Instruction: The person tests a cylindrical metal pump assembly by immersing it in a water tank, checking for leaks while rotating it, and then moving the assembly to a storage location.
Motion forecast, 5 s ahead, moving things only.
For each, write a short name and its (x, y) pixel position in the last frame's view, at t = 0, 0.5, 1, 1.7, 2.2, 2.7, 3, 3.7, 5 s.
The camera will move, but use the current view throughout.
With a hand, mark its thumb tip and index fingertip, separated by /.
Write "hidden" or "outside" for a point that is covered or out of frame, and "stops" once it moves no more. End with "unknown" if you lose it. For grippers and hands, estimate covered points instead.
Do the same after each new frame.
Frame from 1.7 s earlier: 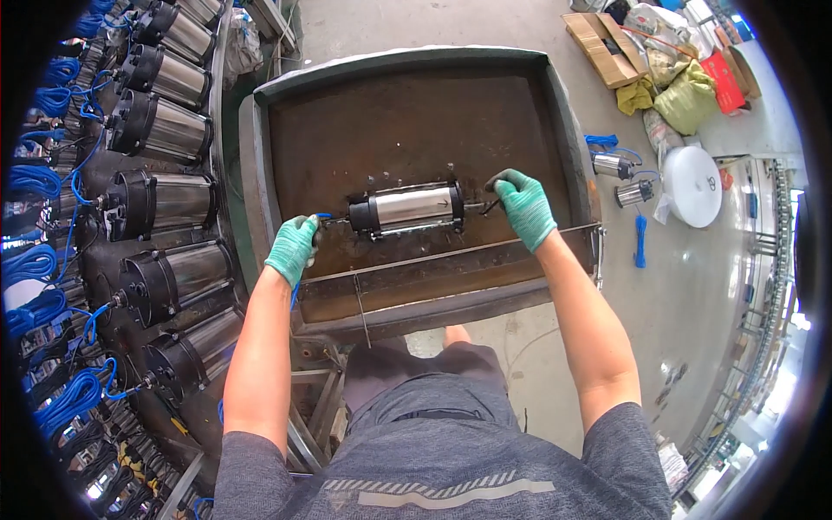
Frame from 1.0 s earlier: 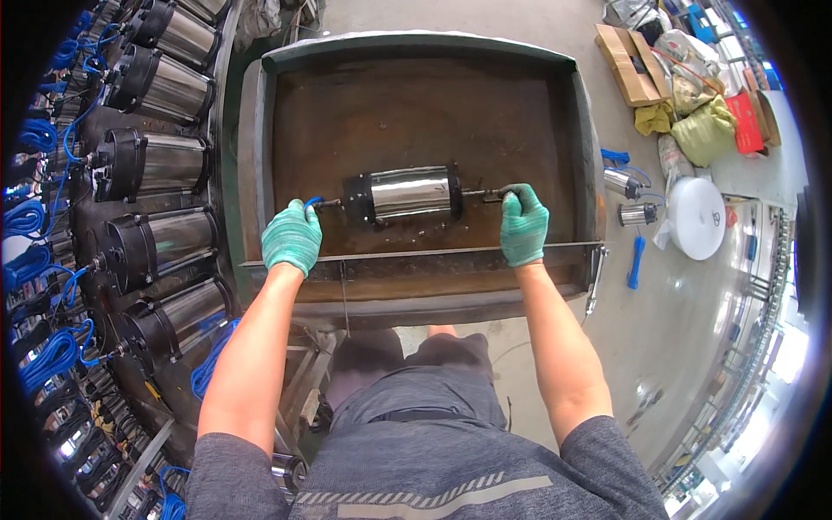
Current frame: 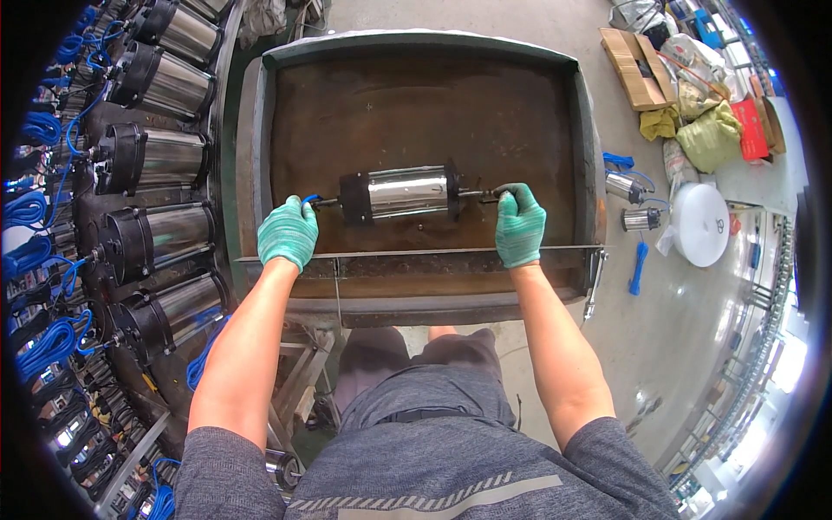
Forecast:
dark metal hook: (489, 198) (490, 197) (490, 197) (490, 198) (490, 198) (516, 212) (480, 187) (472, 192) (460, 198)
right hand: (507, 192)/(501, 191) (508, 192)/(501, 192) (508, 192)/(502, 191) (508, 192)/(502, 190) (508, 191)/(502, 190) (539, 195)/(526, 190) (540, 196)/(524, 184) (515, 202)/(499, 194) (496, 205)/(480, 198)

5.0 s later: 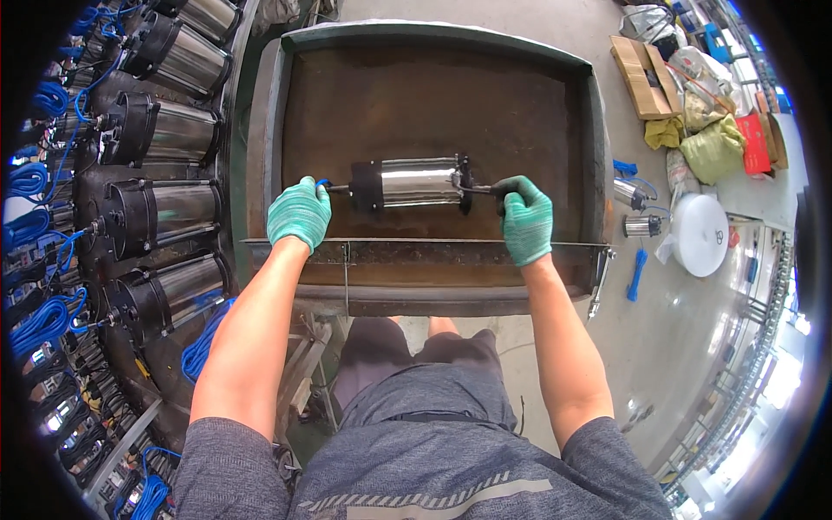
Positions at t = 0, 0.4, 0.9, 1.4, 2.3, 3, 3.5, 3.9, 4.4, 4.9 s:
steel pump with black end caps: (410, 183) (403, 183) (401, 182) (411, 183) (411, 182) (411, 185) (396, 187) (358, 268) (391, 312) (397, 298)
dark metal hook: (474, 188) (412, 162) (409, 164) (516, 209) (498, 190) (499, 193) (546, 202) (578, 276) (545, 329) (508, 352)
left hand: (322, 185)/(310, 192) (323, 184)/(311, 192) (323, 184)/(310, 193) (322, 186)/(310, 192) (322, 186)/(311, 192) (322, 182)/(311, 193) (242, 168)/(255, 184) (149, 250)/(169, 265) (226, 281)/(242, 294) (229, 292)/(237, 293)
right hand: (510, 198)/(495, 190) (446, 164)/(429, 158) (447, 165)/(431, 159) (547, 195)/(529, 194) (517, 178)/(502, 178) (518, 180)/(508, 182) (600, 159)/(586, 166) (680, 227)/(656, 233) (608, 288)/(588, 299) (533, 332)/(521, 339)

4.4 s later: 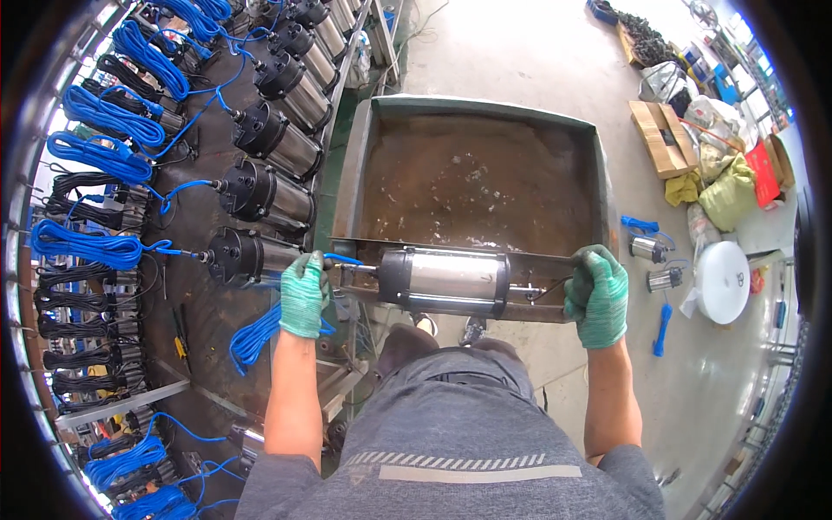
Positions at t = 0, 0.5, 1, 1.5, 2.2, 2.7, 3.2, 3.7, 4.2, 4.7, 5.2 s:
dark metal hook: (551, 286) (528, 323) (545, 340) (555, 350) (541, 337) (529, 327) (529, 327) (529, 326) (536, 324) (535, 324) (530, 325)
left hand: (320, 251)/(329, 265) (303, 281)/(309, 285) (321, 305)/(306, 290) (332, 302)/(325, 285) (337, 291)/(320, 267) (355, 269)/(356, 263) (358, 272)/(355, 252) (359, 255)/(358, 255) (363, 251)/(370, 264) (359, 250)/(365, 258) (361, 258)/(358, 275)
right hand: (591, 251)/(578, 261) (546, 306)/(538, 312) (576, 357)/(576, 344) (571, 340)/(570, 328) (569, 308)/(576, 304) (522, 302)/(529, 304) (512, 293)/(515, 291) (521, 289)/(515, 285) (517, 301)/(523, 298) (517, 288)/(526, 303) (528, 284)/(524, 286)

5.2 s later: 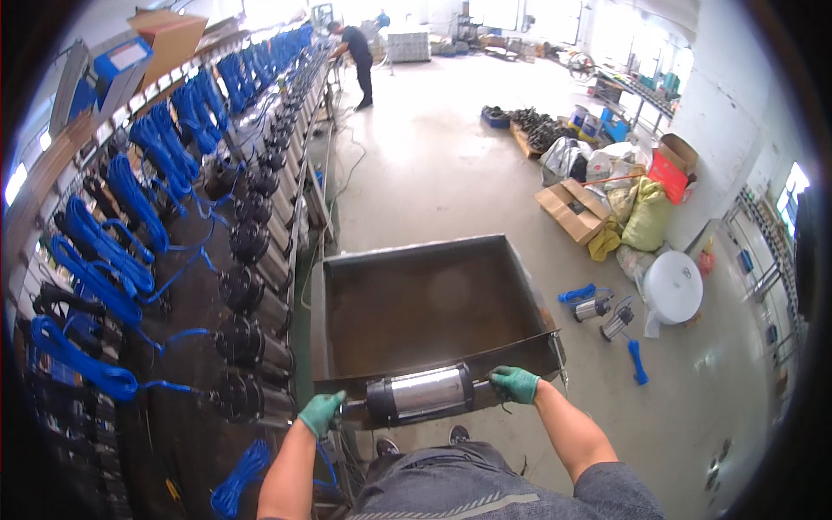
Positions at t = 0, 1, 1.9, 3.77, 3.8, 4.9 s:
steel pump with black end caps: (420, 395) (420, 395) (425, 390) (435, 393) (432, 394) (387, 435)
left hand: (344, 391)/(344, 406) (342, 396)/(347, 398) (346, 395)/(347, 394) (260, 469)/(274, 473) (255, 466)/(270, 471) unknown
right hand: (491, 376)/(489, 379) (508, 365)/(505, 372) (492, 391)/(489, 383) (509, 361)/(506, 363) (500, 362)/(499, 364) (447, 386)/(442, 400)

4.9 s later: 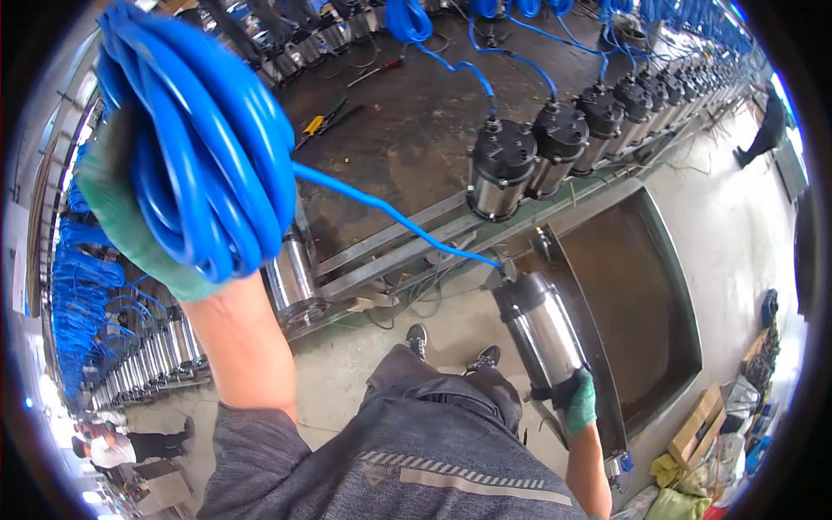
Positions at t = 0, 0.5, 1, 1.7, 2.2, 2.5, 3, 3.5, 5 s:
steel pump with black end caps: (541, 331) (341, 252) (333, 242) (341, 239) stops
steel pump with black end caps: (502, 166) (502, 166) (502, 166) (502, 166) (502, 166) (502, 166) (506, 168) (538, 224) (559, 342)
coiled blue cable: (202, 143) (199, 133) (201, 149) (188, 96) (176, 101) (188, 91) stops
coiled blue cable: (408, 18) (408, 18) (408, 18) (408, 18) (408, 18) (408, 18) (408, 18) (408, 18) outside
left hand: (107, 133)/(156, 53) (103, 124)/(122, 111) (250, 214)/(236, 173) (223, 129)/(208, 109) (207, 139)/(179, 134) (303, 149)/(306, 144) (484, 84)/(487, 111) (531, 150)/(506, 191) (431, 7)/(414, 5)
right hand: (584, 366)/(564, 363) (406, 271)/(394, 281) (396, 264)/(384, 276) (395, 269)/(389, 284) (520, 344)/(514, 343) (545, 393)/(538, 391) (559, 418)/(552, 415) (553, 350)/(541, 350) (599, 375)/(588, 369)

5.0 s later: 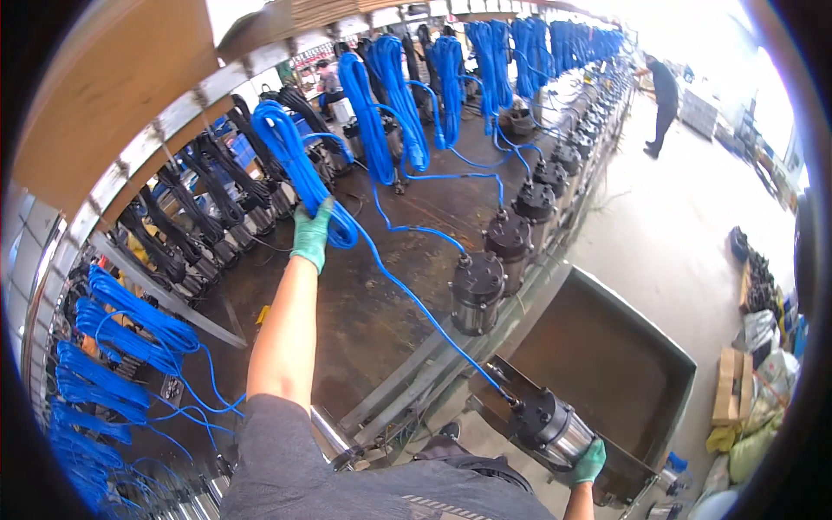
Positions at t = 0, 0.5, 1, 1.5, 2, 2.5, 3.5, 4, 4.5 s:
steel pump with black end caps: (551, 429) (559, 430) (560, 431) (559, 434) (550, 442) (544, 436) (544, 425) (538, 417) (532, 412)
coiled blue cable: (302, 172) (298, 187) (292, 177) (240, 167) (368, 305) (368, 325) stops
left hand: (331, 199)/(317, 197) (324, 222)/(313, 218) (315, 218)/(303, 206) (283, 249)/(288, 207) (419, 350)/(412, 332) (501, 395)/(492, 399) (515, 416)/(511, 393) (510, 414)/(508, 382) (504, 408)/(497, 375)
right hand: (598, 437)/(586, 438) (604, 438)/(594, 437) (602, 440)/(593, 438) (602, 441)/(593, 441) (598, 443)/(595, 442) (598, 445)/(590, 448) (596, 479)/(600, 479) (622, 490)/(619, 496) (623, 490)/(621, 491)

